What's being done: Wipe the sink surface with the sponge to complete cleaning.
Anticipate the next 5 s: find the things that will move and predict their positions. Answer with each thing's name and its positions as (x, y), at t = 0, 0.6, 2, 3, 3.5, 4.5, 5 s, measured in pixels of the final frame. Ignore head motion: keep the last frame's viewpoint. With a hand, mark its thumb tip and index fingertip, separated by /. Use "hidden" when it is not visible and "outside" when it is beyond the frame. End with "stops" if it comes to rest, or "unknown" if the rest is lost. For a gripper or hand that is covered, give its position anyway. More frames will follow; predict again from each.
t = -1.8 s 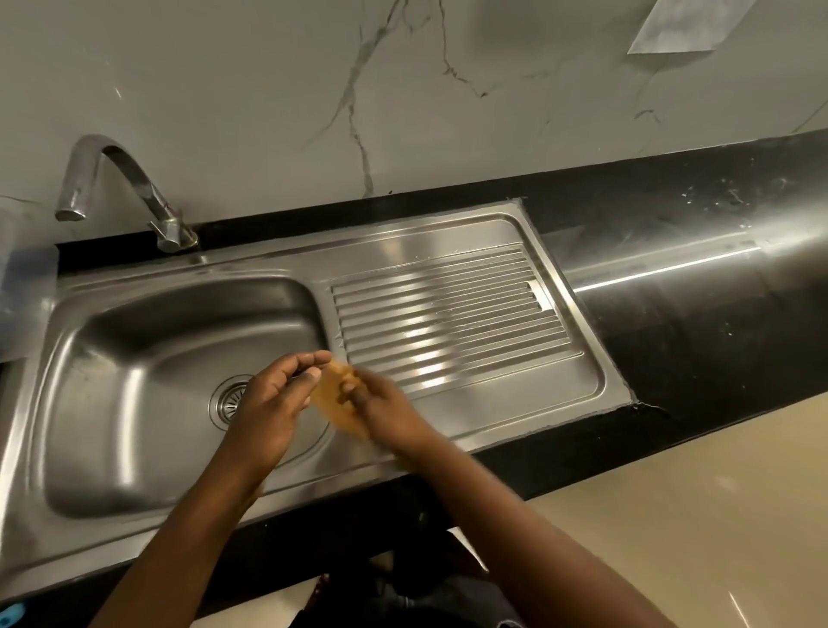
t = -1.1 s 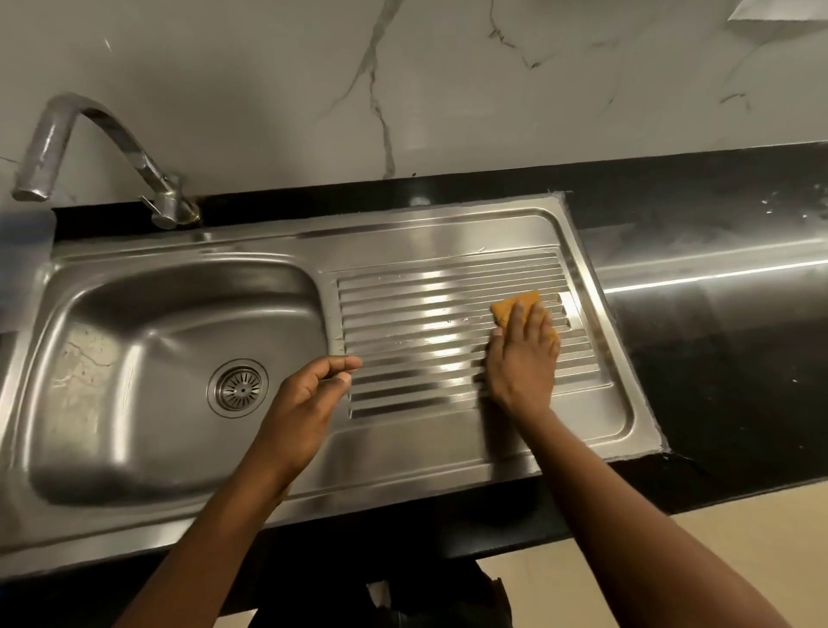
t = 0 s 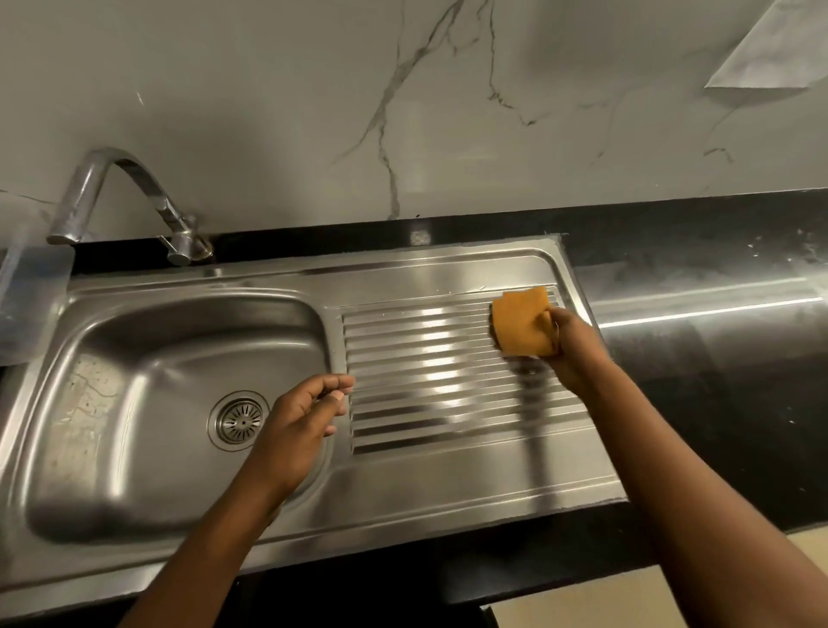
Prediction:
orange sponge cloth: (524, 322) (488, 328) (484, 284) (327, 417) (447, 446) (412, 374) (386, 360)
left hand: (343, 391)/(355, 379) (328, 385)/(339, 374) (313, 386)/(331, 374) (290, 413)/(315, 395) (311, 411)/(326, 397) (335, 402)/(347, 391) (316, 396)/(329, 383)
right hand: (542, 314)/(536, 314) (461, 336)/(504, 303) (464, 297)/(494, 275) (314, 462)/(317, 450) (450, 398)/(429, 405) (400, 397)/(432, 354) (403, 351)/(390, 357)

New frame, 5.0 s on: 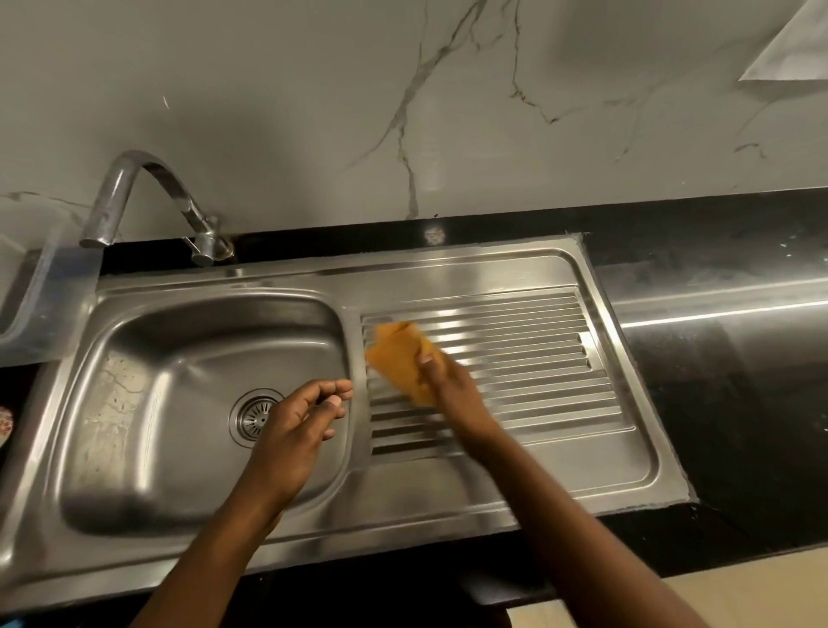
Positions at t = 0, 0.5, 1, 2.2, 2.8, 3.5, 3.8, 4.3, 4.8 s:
orange sponge cloth: (405, 361) (543, 284) (321, 315) (309, 352) hidden hidden hidden (97, 471) (114, 399)
left hand: (337, 397)/(349, 385) (317, 409)/(336, 394) (292, 408)/(304, 398) (214, 454)/(222, 441) (122, 473)/(148, 452) (76, 490)/(104, 470) (62, 509)/(78, 492) outside outside
right hand: (422, 353)/(409, 359) (533, 299)/(555, 278) (314, 336)/(320, 303) (308, 356)/(307, 334) (334, 366)/(335, 351) (273, 497)/(320, 479) (197, 505)/(244, 504) (101, 426)/(78, 465) (108, 364)/(116, 383)

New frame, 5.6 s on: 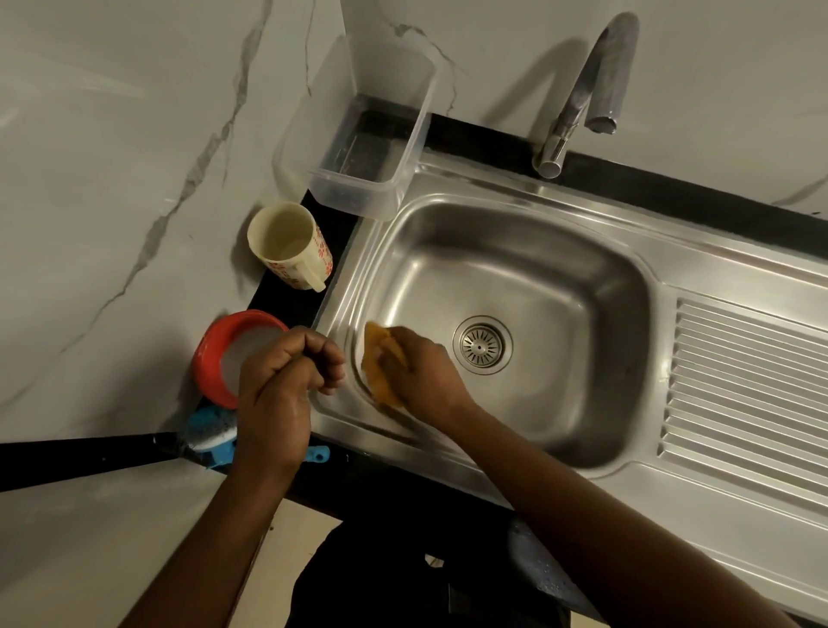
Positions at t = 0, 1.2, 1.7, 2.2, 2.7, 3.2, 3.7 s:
orange sponge cloth: (380, 365) (543, 476) (383, 487) (595, 509) (399, 414) (410, 300) (418, 208)
left hand: (318, 371)/(343, 363) (387, 379)/(415, 370) (384, 406)/(414, 393) (411, 393)/(436, 380) (396, 372)/(418, 363) (379, 342)/(403, 338) (366, 322)/(390, 320)
right hand: (383, 349)/(375, 337) (577, 498)/(539, 480) (415, 543)/(372, 515) (638, 552)/(589, 521) (424, 465)/(376, 425) (376, 382)/(365, 375) (432, 195)/(416, 200)

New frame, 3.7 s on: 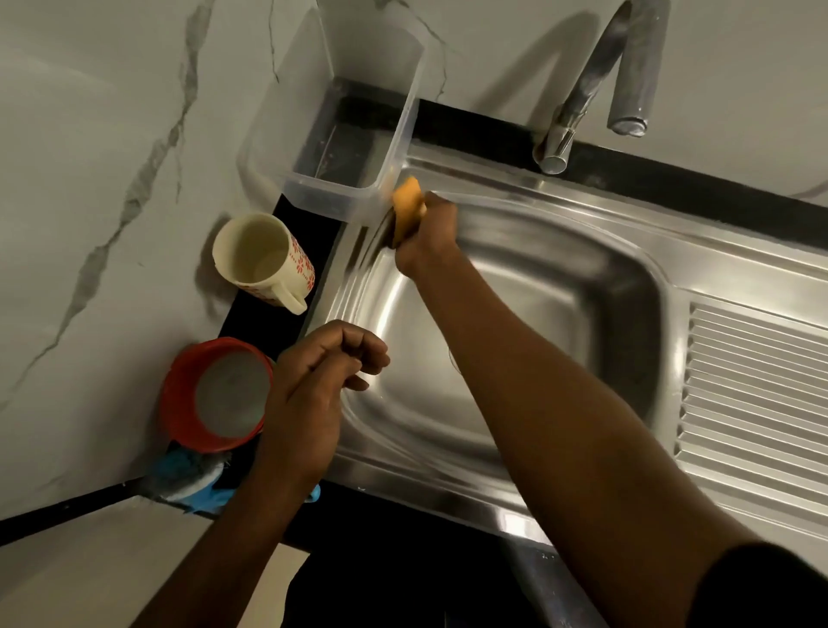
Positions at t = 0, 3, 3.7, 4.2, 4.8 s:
orange sponge cloth: (408, 210) (603, 237) (526, 275) (600, 327) (585, 320)
left hand: (352, 359)/(380, 354) (361, 343)/(392, 336) (374, 371)/(406, 360) (407, 406)/(438, 394) (405, 406)/(438, 396)
right hand: (422, 195)/(405, 200) (553, 295)/(557, 283) (553, 285)/(526, 277) (609, 363)/(597, 351) (529, 473)/(554, 485)

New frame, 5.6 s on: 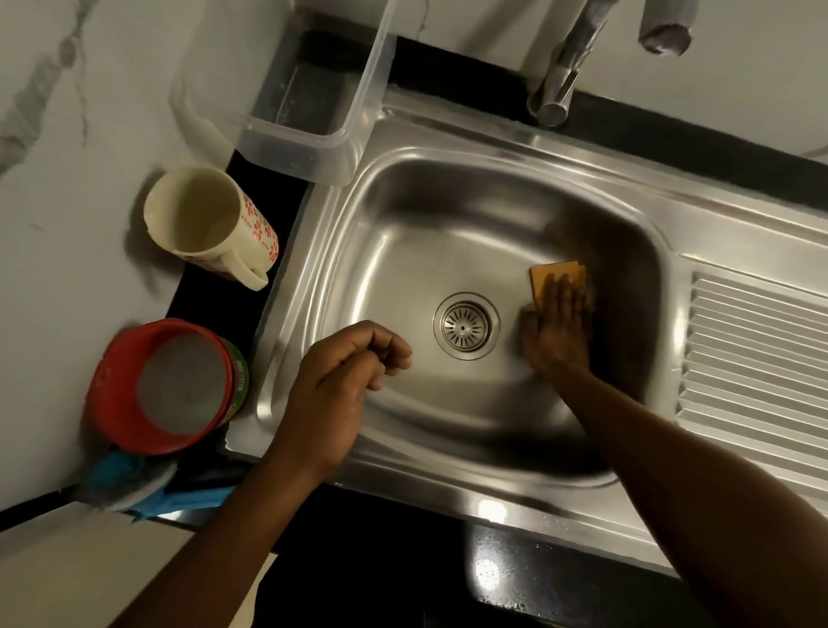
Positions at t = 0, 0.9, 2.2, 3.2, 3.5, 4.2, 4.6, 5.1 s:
orange sponge cloth: (558, 284) (386, 295) (539, 381) (508, 391) (516, 388) (511, 386) (497, 316) (453, 295)
left hand: (374, 367)/(407, 358) (388, 365)/(417, 358) (412, 343)/(439, 345) (399, 356)/(431, 356) (401, 355)/(431, 355) (405, 347)/(433, 347) (384, 350)/(413, 347) (380, 354)/(409, 354)
right hand: (532, 309)/(558, 283) (380, 341)/(368, 296) (466, 393)/(519, 355) (505, 399)/(543, 332) (553, 358)/(557, 303) (538, 352)/(558, 342) (487, 289)/(505, 267) (461, 296)/(486, 271)

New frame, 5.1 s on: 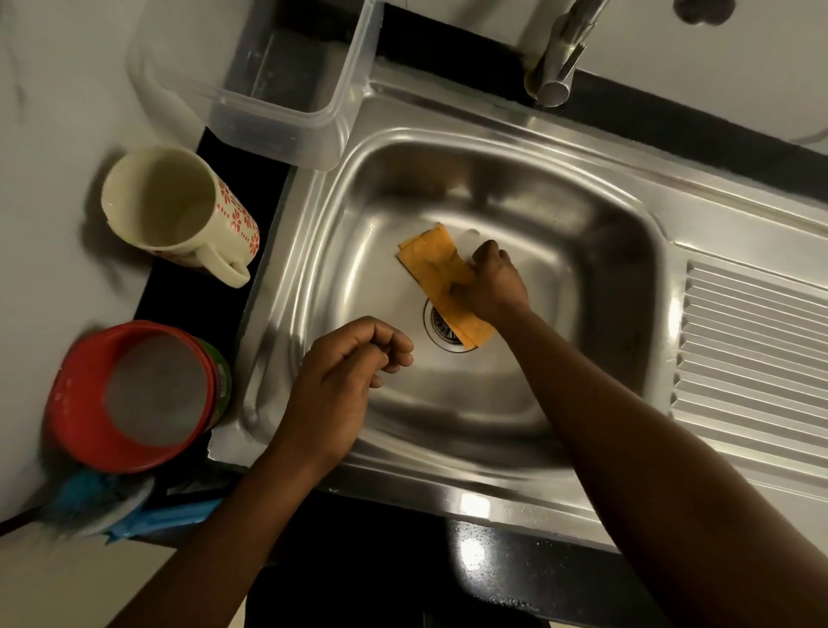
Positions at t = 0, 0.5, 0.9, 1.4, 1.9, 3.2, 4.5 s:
orange sponge cloth: (445, 285) (452, 296) (478, 260) outside (254, 4) (294, 63) (294, 63)
blue dish brush: (129, 521) (129, 521) (129, 521) (129, 521) (129, 521) (129, 521) (82, 487)
left hand: (375, 353)/(406, 352) (377, 362)/(410, 360) (356, 351)/(400, 352) (258, 276)/(312, 271) (198, 261)/(254, 252) outside outside
right hand: (453, 285)/(478, 260) (453, 279)/(451, 265) (525, 238)/(497, 183) outside outside outside (103, 551)/(117, 541)

